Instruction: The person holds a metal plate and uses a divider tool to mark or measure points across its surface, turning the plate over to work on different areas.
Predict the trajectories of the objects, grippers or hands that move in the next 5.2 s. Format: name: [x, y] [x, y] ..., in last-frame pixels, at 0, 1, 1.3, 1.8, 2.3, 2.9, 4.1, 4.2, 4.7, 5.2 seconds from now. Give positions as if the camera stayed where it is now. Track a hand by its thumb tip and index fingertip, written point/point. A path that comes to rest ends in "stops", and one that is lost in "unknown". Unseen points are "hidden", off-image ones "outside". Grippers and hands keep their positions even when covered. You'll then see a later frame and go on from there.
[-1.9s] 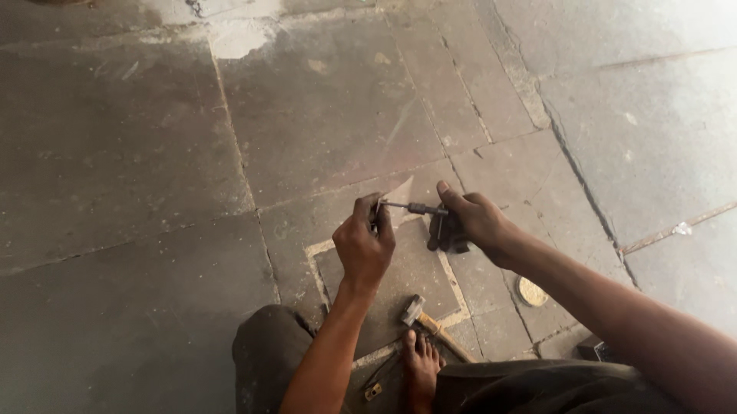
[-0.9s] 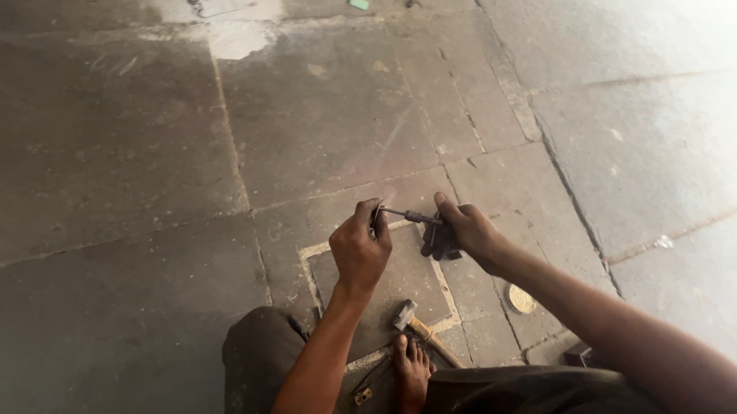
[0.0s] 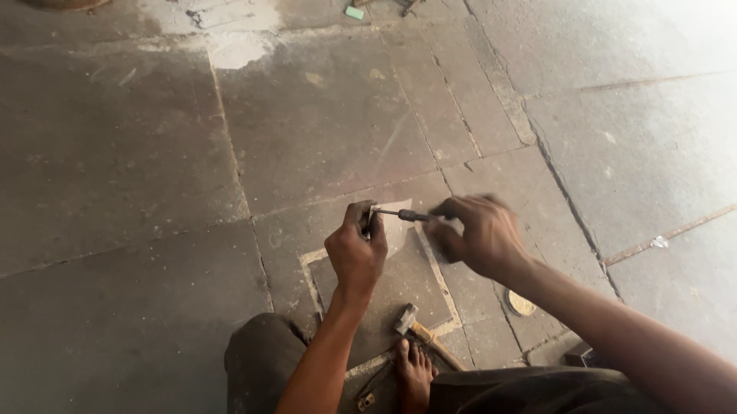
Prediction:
T-handle tap wrench: [409, 215] [411, 215] [420, 220] [424, 219] [422, 222] [424, 224] [407, 215] stops
left hand: [377, 215]/[370, 206] [382, 214]/[377, 208] [388, 220]/[382, 211] [391, 221]/[384, 212] [391, 219]/[385, 215] [391, 220]/[386, 212] [379, 209]/[375, 203] [379, 210]/[376, 204] stops
right hand: [432, 206]/[438, 220] [433, 248]/[434, 203] [443, 199]/[444, 224] [443, 197]/[444, 236] [441, 218]/[446, 222] [444, 195]/[437, 229] [438, 217]/[445, 199] [436, 245]/[440, 202] [427, 244]/[436, 201] [433, 248]/[432, 202]

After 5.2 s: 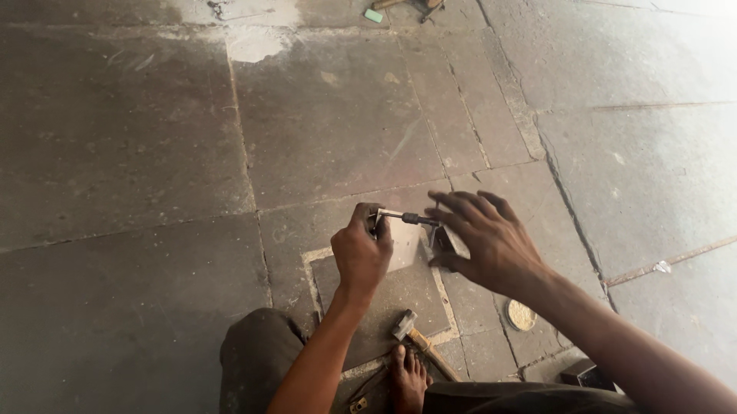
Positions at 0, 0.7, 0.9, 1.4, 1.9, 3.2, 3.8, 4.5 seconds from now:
flat metal plate: [402, 239] [406, 243] [404, 230] [410, 236] [412, 239] [409, 232] [385, 267] [412, 256]
T-handle tap wrench: [412, 219] [418, 221] [424, 229] [424, 227] [422, 225] [429, 230] [440, 285] [433, 265]
left hand: [385, 216]/[380, 211] [390, 218]/[385, 212] [394, 224]/[390, 214] [395, 224]/[390, 218] [394, 224]/[389, 215] [404, 225]/[398, 215] [409, 264]/[417, 232] [414, 264]/[411, 240]
right hand: [439, 255]/[441, 208] [435, 246]/[442, 218] [444, 206]/[436, 243] [441, 211]/[441, 233] [442, 211]/[441, 233] [449, 229]/[430, 220] [427, 273]/[418, 273] [418, 278]/[434, 263]

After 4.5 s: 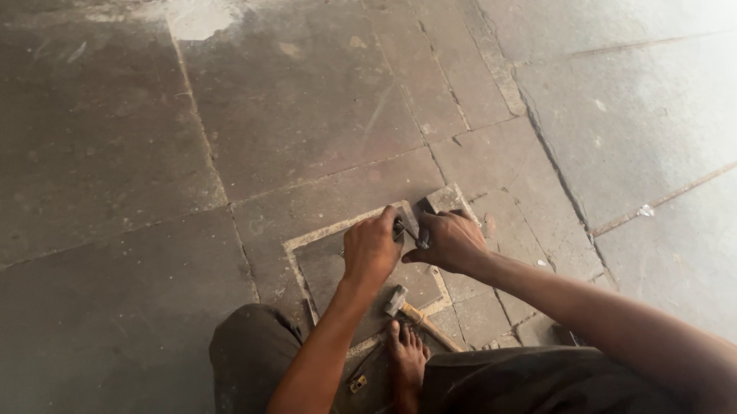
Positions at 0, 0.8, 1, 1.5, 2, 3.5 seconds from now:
flat metal plate: [396, 232] [398, 231] [400, 230] [405, 234] [405, 231] [411, 234]
T-handle tap wrench: [418, 240] [427, 245] [434, 244] [437, 246] [440, 248] hidden
left hand: [399, 241]/[393, 217] [398, 246]/[396, 220] [401, 244]/[395, 220] [411, 244]/[401, 223] [406, 246]/[401, 220] [416, 244]/[408, 223]
right hand: [404, 255]/[420, 238] [400, 240]/[410, 237] [398, 229]/[403, 225] [407, 238]/[422, 233] [398, 231]/[406, 223] [410, 242]/[427, 230]

